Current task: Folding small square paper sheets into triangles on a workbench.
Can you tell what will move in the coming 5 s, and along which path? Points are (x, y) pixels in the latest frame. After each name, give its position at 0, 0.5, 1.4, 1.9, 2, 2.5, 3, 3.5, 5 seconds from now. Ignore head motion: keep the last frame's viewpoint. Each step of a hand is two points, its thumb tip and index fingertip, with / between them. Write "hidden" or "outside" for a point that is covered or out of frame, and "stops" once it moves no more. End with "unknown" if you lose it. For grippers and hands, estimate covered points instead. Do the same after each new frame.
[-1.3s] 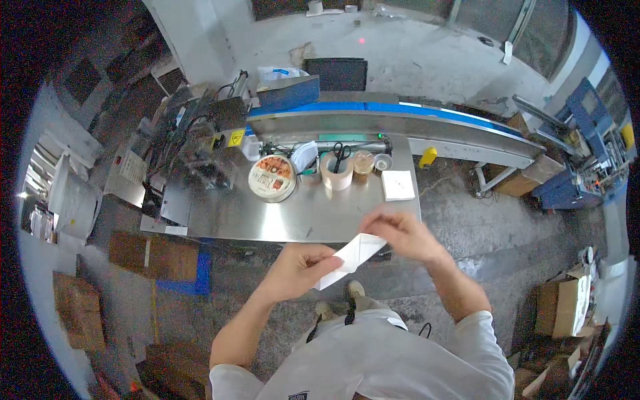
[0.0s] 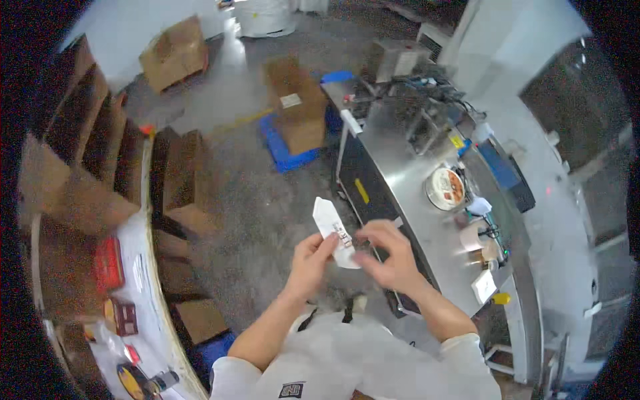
folded white paper sheet: (335, 233) (198, 278) (144, 281) (142, 276) (142, 276) (142, 276) (142, 276) (142, 276) hidden
left hand: (340, 238)/(348, 240) (200, 281)/(207, 281) (148, 284)/(146, 286) (160, 275)/(150, 277) (158, 274)/(149, 276) (160, 280)/(150, 283) (160, 280)/(151, 284) (161, 277)/(151, 282) (363, 340)/(361, 333)
right hand: (359, 257)/(360, 236) (202, 267)/(207, 266) (147, 270)/(147, 267) (145, 280)/(139, 276) (149, 284)/(141, 278) (156, 278)/(145, 271) (137, 299)/(129, 289) (156, 281)/(144, 275) (298, 387)/(294, 382)

